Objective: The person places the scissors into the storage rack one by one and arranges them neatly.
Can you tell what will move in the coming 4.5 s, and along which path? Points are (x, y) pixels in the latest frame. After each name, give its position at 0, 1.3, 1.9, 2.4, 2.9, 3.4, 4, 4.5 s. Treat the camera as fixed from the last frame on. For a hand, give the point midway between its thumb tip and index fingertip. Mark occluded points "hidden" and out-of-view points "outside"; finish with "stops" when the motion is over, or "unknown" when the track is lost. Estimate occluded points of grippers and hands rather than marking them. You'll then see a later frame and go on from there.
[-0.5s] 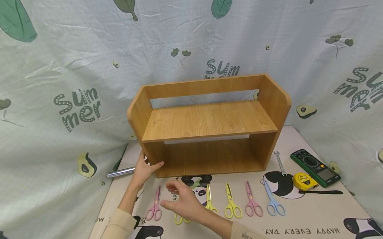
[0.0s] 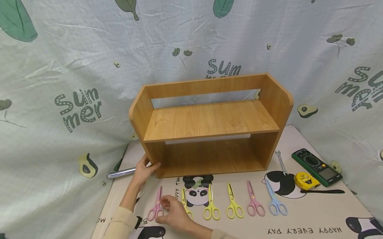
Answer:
pink scissors: (157, 206) (157, 205) (158, 206) (158, 206) (158, 207) (158, 206) (164, 206) (167, 166)
right hand: (155, 210) (156, 213) (153, 214) (155, 213) (156, 212) (155, 212) (162, 212) (167, 174)

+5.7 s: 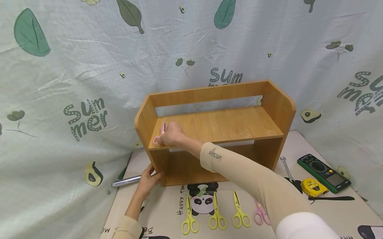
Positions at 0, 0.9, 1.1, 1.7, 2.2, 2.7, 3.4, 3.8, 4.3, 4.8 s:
right hand: (158, 142) (155, 143) (156, 143) (156, 141) (168, 144) (182, 192) (189, 222) stops

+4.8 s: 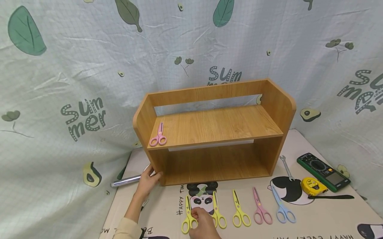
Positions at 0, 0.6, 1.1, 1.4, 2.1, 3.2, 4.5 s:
yellow scissors: (189, 216) (188, 217) (187, 207) (190, 196) (188, 153) (177, 133) (177, 134)
right hand: (189, 223) (189, 222) (188, 213) (191, 202) (188, 159) (176, 138) (177, 138)

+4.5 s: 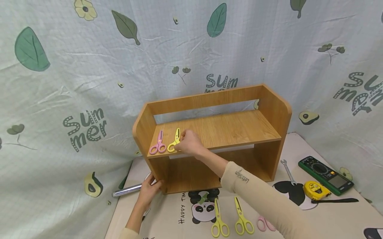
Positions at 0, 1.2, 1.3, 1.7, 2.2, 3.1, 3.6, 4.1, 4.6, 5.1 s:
yellow scissors: (218, 220) (218, 220) (218, 220) (218, 220) (221, 220) (221, 217) (220, 199) (219, 179) (209, 162) (201, 138)
right hand: (176, 144) (217, 211) (217, 213) (219, 224) (219, 226) (220, 221) (219, 204) (216, 183) (209, 166) (199, 143)

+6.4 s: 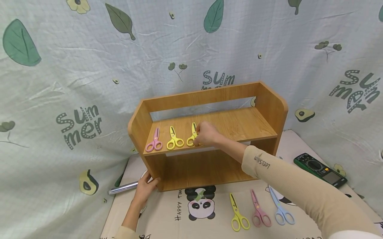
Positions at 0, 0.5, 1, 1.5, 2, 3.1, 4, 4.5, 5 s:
yellow scissors: (238, 214) (238, 214) (238, 214) (238, 214) (238, 214) (241, 214) (236, 213) (237, 207) (237, 185)
right hand: (196, 141) (196, 141) (212, 150) (232, 192) (237, 217) (237, 220) (233, 216) (235, 211) (237, 192)

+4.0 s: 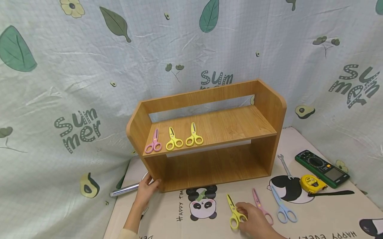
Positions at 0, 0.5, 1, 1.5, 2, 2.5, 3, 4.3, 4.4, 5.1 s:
yellow scissors: (235, 213) (236, 206) (235, 184) (231, 155) (217, 131) (211, 130) stops
right hand: (235, 216) (237, 211) (237, 191) (233, 159) (219, 135) (211, 133) (212, 133) (224, 130) (231, 134) (263, 195)

